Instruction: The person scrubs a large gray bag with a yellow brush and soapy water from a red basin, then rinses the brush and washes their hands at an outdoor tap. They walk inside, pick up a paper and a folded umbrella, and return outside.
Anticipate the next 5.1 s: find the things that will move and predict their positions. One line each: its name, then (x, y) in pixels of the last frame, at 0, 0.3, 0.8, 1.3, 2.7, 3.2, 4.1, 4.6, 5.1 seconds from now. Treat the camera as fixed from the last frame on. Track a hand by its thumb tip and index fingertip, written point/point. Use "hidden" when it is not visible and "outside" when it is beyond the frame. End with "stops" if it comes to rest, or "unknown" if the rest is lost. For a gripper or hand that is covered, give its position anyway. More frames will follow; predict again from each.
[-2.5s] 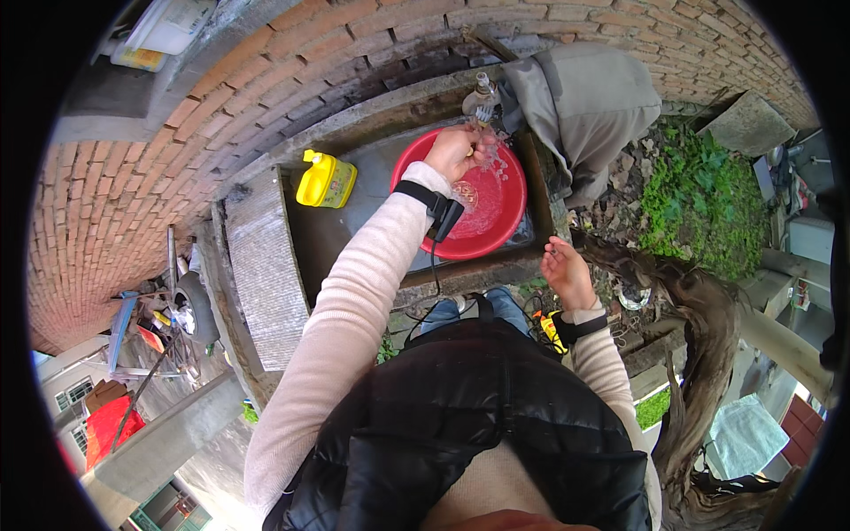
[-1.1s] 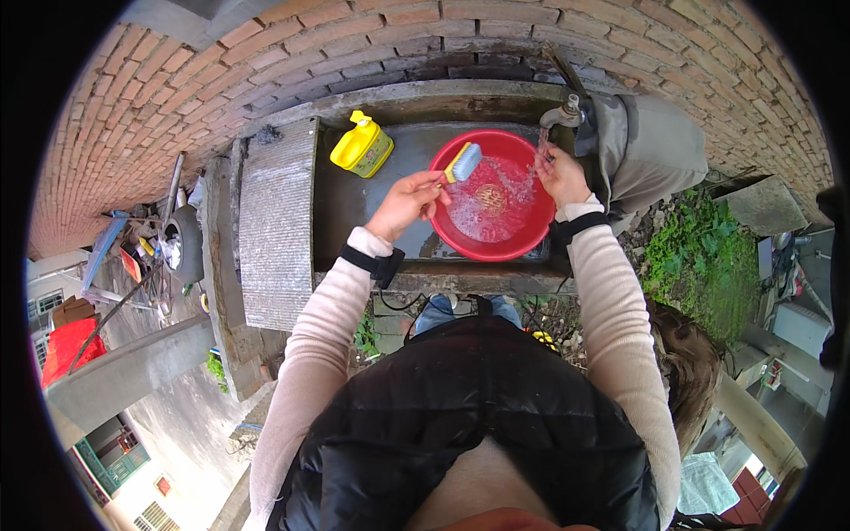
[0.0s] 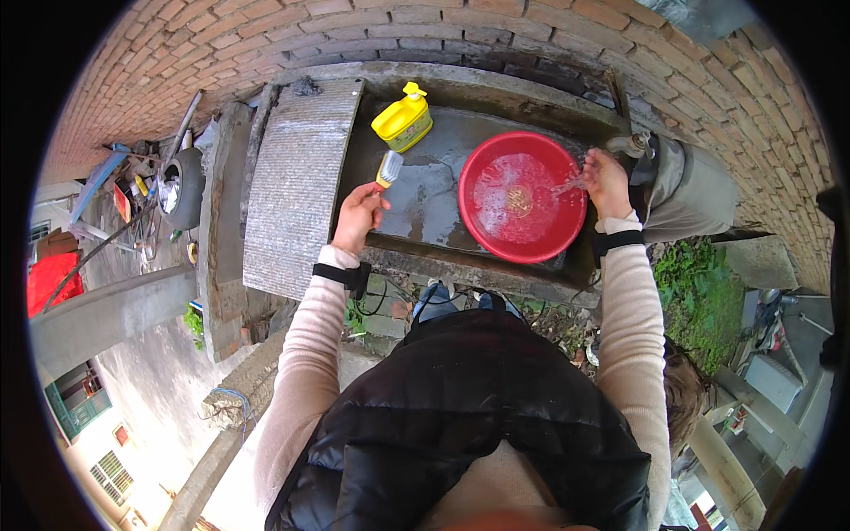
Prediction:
small yellow scrub brush: (385, 177) (545, 163) (600, 155) (587, 173) (550, 161) (560, 176) (256, 210) stops
left hand: (379, 197)/(385, 188) (531, 173)/(537, 159) (592, 154)/(598, 153) (568, 175)/(573, 167) (532, 170)/(538, 162) (538, 182)/(548, 173) (455, 160)/(459, 149) (594, 152)/(601, 166) (578, 160)/(576, 153)
right hand: (596, 152)/(592, 152) (586, 189)/(580, 188) (584, 238)/(581, 237) (584, 223)/(581, 222) (595, 169)/(587, 170) (595, 207)/(592, 203) (587, 150)/(583, 150) (595, 150)/(580, 148) (584, 153)/(575, 147)

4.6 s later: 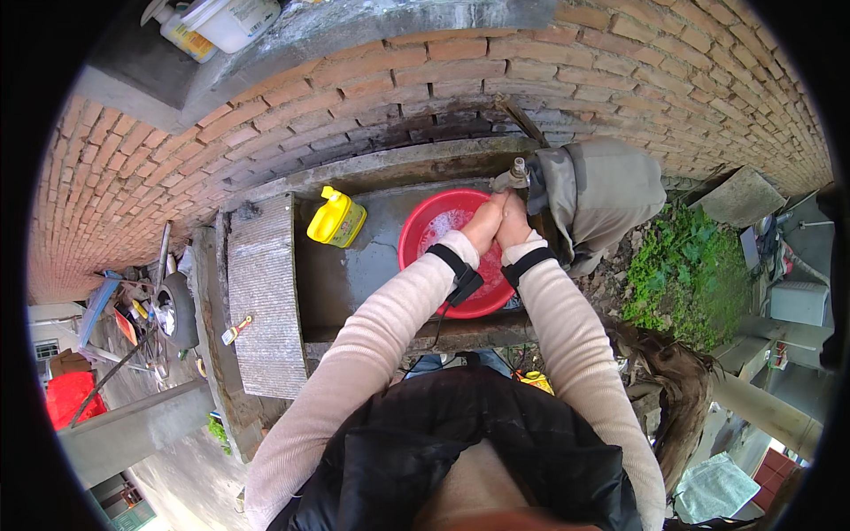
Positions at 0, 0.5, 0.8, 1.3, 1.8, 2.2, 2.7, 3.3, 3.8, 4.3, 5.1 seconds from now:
left hand: (503, 190)/(518, 199) (492, 204)/(492, 196) (498, 199)/(498, 180) (478, 232)/(486, 211) (478, 249)/(500, 216) (487, 186)/(497, 190) (497, 187)/(501, 191) (498, 193)/(503, 187) (488, 183)/(490, 177) (488, 174)/(500, 180) (487, 194)/(489, 189)
right hand: (505, 187)/(492, 190) (501, 192)/(490, 190) (496, 187)/(488, 185) (465, 227)/(461, 223) (482, 226)/(475, 222) (496, 185)/(478, 193) (503, 186)/(488, 189) (506, 187)/(496, 184) (492, 179)/(483, 181) (503, 178)/(489, 178) (488, 192)/(476, 192)

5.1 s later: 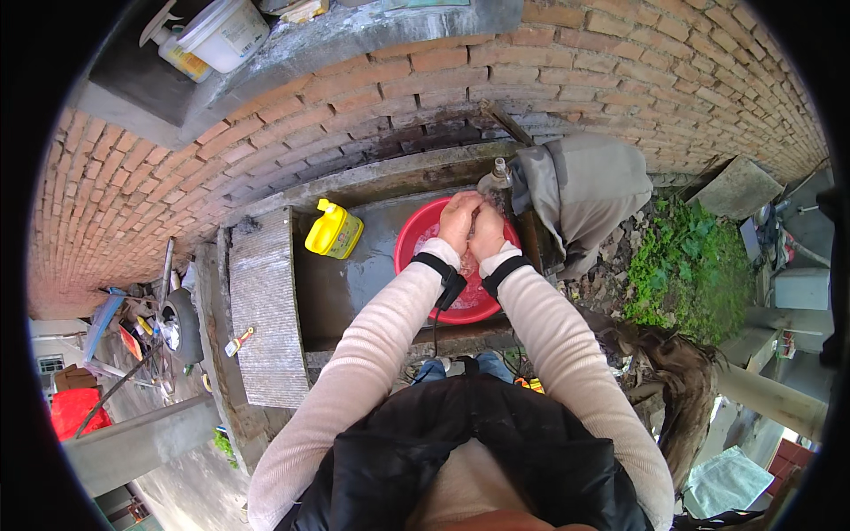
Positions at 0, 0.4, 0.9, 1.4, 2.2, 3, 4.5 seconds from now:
left hand: (476, 198)/(478, 194) (479, 119)/(490, 115) (276, 323)/(281, 315) (320, 458)/(322, 455) outside outside outside
right hand: (477, 196)/(466, 197) (487, 115)/(471, 121) (514, 170)/(494, 140) (475, 156)/(477, 142) (577, 228)/(578, 220) (341, 469)/(342, 467) outside

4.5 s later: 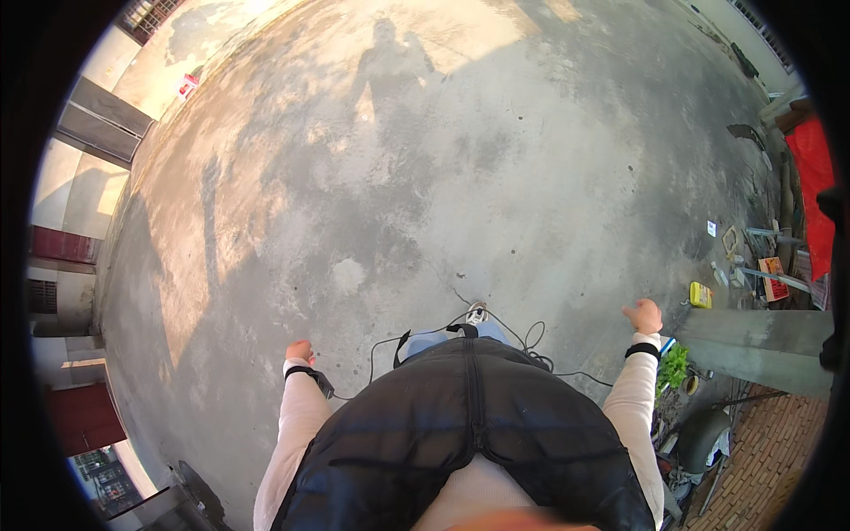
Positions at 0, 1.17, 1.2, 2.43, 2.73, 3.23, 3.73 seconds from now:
left hand: (308, 344)/(309, 342) (385, 77)/(384, 83) (387, 77)/(385, 83) outside outside outside outside
right hand: (637, 288)/(634, 287) outside outside outside outside outside outside

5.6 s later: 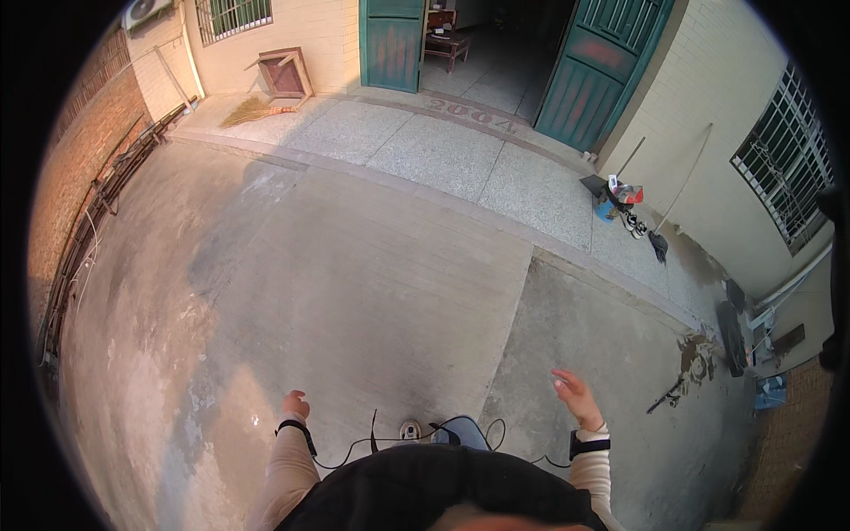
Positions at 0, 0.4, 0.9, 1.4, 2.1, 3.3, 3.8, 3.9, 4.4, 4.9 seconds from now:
left hand: (302, 407)/(302, 401) (357, 233)/(360, 229) (353, 225)/(348, 229) (406, 106)/(408, 107) (417, 79)/(416, 81) (479, 36)/(479, 36) (482, 49)/(481, 51) (487, 48)/(485, 50) (534, 40)/(534, 41) (528, 50)/(527, 50)
right hand: (556, 388)/(556, 375) (547, 241)/(541, 238) (533, 127)/(527, 127) (520, 82)/(522, 90) (518, 52)/(519, 56) (546, 52)/(548, 53) (561, 53)/(562, 54) (564, 55)/(565, 56) (579, 61)/(579, 62) (586, 60)/(587, 61)

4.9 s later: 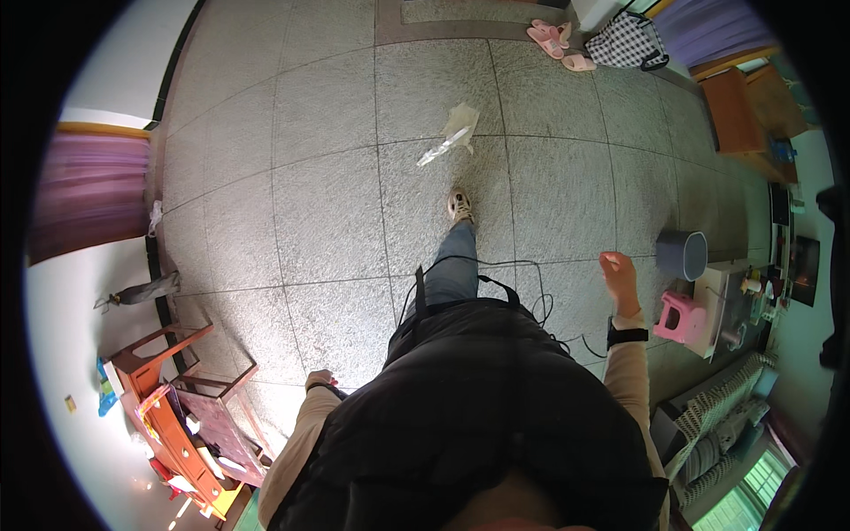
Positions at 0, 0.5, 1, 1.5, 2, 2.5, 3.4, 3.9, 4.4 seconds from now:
crumpled beige paper with white strip: (454, 133) (454, 133) (454, 133) (454, 133) (453, 130) (395, 175) (478, 401) (470, 412) (429, 487)
left hand: (329, 374)/(328, 377) (371, 147)/(373, 146) (469, 165)/(469, 164) (483, 166)/(481, 165) (454, 145)/(449, 141) (408, 201)/(405, 201) (490, 394)/(493, 393) (470, 409)/(474, 407) (428, 476)/(432, 474)
right hand: (600, 261)/(601, 259) (610, 167)/(609, 166) (568, 118)/(563, 113) (595, 126)/(591, 122) (593, 128)/(590, 125) (554, 71)/(554, 74) (320, 99)/(323, 100) (209, 265)/(213, 264) (215, 320)/(217, 318)

